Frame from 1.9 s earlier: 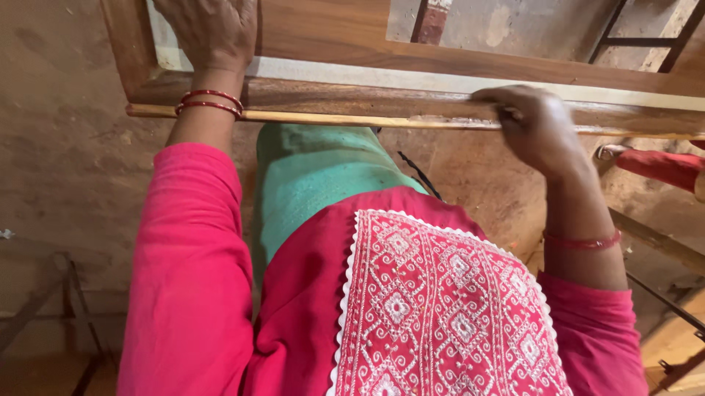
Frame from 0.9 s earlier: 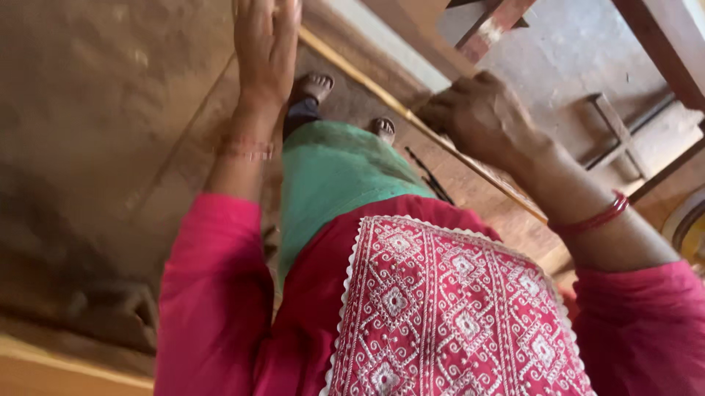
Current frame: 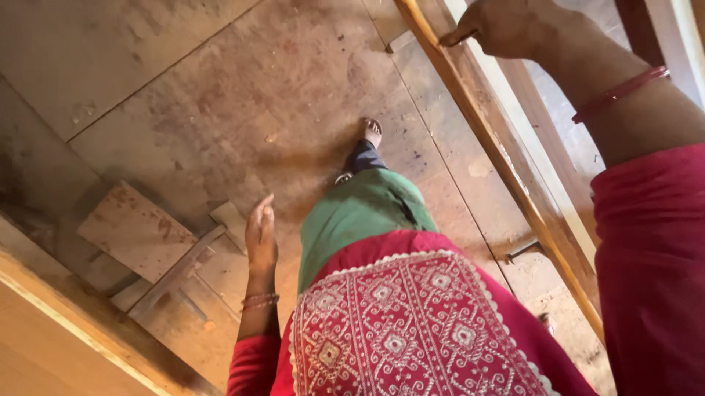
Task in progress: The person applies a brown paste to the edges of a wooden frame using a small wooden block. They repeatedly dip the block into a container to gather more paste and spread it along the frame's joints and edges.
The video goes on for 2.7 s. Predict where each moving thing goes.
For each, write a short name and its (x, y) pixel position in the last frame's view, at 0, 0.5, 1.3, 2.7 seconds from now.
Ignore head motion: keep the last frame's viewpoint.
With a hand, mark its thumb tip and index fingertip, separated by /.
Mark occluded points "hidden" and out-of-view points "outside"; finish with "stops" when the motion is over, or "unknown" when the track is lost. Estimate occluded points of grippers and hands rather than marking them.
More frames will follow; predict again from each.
small flat wooden block: (453, 40) (488, 104) (543, 197) (600, 273)
left hand: (267, 209)/(270, 197) (289, 275)/(290, 260) (355, 300)/(356, 285) (352, 262)/(356, 248)
right hand: (485, 35)/(441, 37) (526, 101)/(484, 102) (568, 196)/(545, 198) (615, 285)/(602, 271)

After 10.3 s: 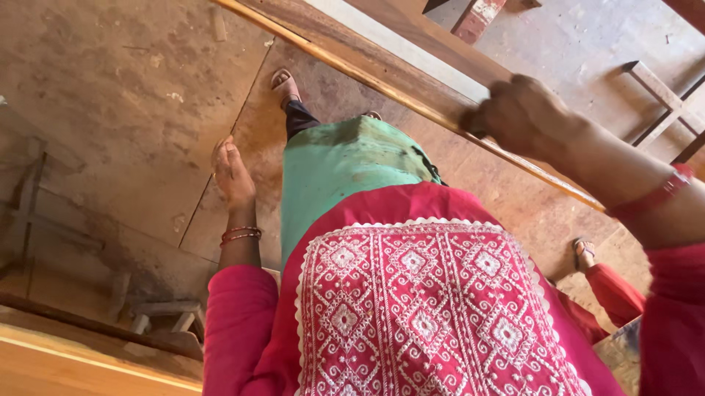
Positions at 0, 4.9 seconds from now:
small flat wooden block: (473, 121) outside
right hand: (490, 120)/(475, 125) outside

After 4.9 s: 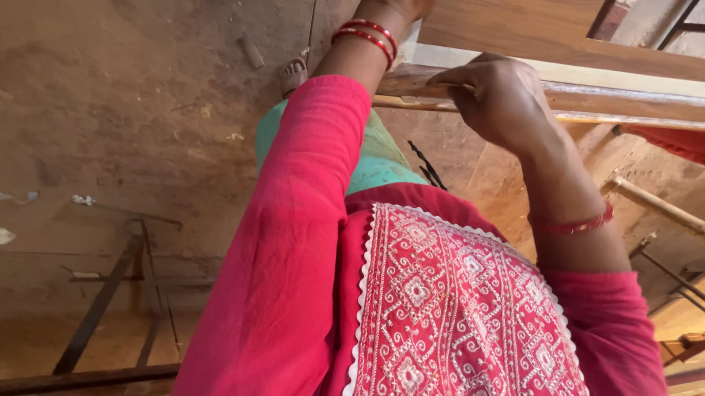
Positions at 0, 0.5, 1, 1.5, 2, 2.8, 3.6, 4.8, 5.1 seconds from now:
small flat wooden block: (443, 86) (398, 104) (418, 83) (395, 89) (489, 99) (555, 88) (402, 108) (391, 94) (390, 99)
right hand: (451, 86)/(433, 74) (420, 119)/(393, 104) (441, 81)/(415, 81) (417, 90)/(407, 85) (511, 98)/(495, 99) (569, 93)/(554, 81) (423, 119)/(400, 102) (403, 93)/(386, 85) (412, 100)/(395, 90)

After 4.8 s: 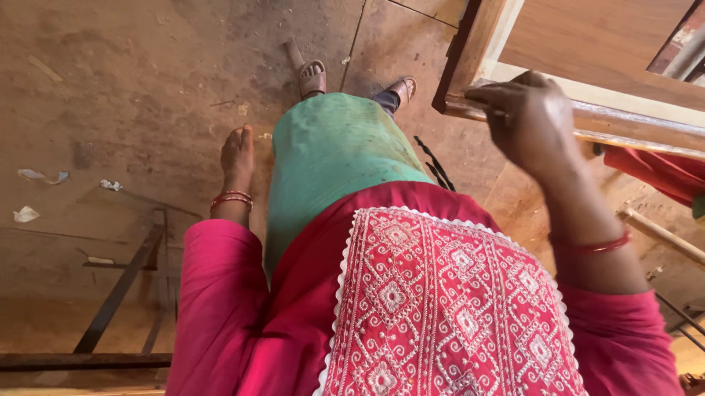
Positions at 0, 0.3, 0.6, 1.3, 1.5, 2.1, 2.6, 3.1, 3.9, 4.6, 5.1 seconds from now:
small flat wooden block: (474, 103) (470, 108) (533, 119) (520, 100) (522, 96) (520, 75) (501, 63) (479, 55) (508, 68) (585, 90) (619, 115)
left hand: (246, 125)/(246, 130) (245, 124)/(244, 130) (241, 113)/(241, 119) (326, 209)/(323, 204) (357, 237)/(355, 230) (410, 251)/(401, 247) (478, 284)/(466, 276) (508, 271)/(501, 264) (503, 258)/(495, 252) (509, 253)/(501, 248) (500, 250)/(493, 244)
right hand: (486, 104)/(470, 94) (491, 110)/(476, 100) (544, 126)/(536, 111) (525, 121)/(509, 109) (526, 114)/(506, 113) (546, 58)/(518, 78) (517, 50)/(499, 65) (504, 35)/(476, 55) (530, 45)/(507, 66) (608, 74)/(580, 89) (625, 115)/(603, 124)

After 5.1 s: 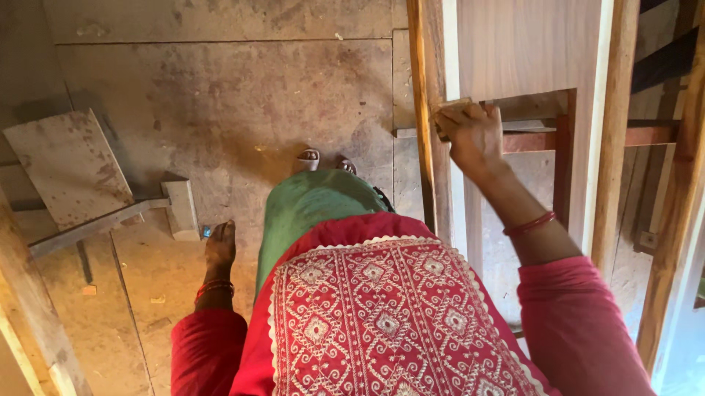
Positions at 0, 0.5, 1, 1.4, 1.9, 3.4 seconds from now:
small flat wooden block: (449, 116) (439, 89) (468, 178) (464, 208) (438, 98) (423, 182)
left hand: (232, 218)/(232, 217) (232, 226)/(233, 226) (230, 223)/(229, 222) (235, 239)/(233, 238) (233, 237)/(231, 237) (215, 248)/(212, 243)
right hand: (451, 123)/(436, 112) (449, 92)/(433, 89) (475, 180)/(461, 174) (462, 215)/(453, 208) (454, 101)/(437, 100) (432, 179)/(416, 177)

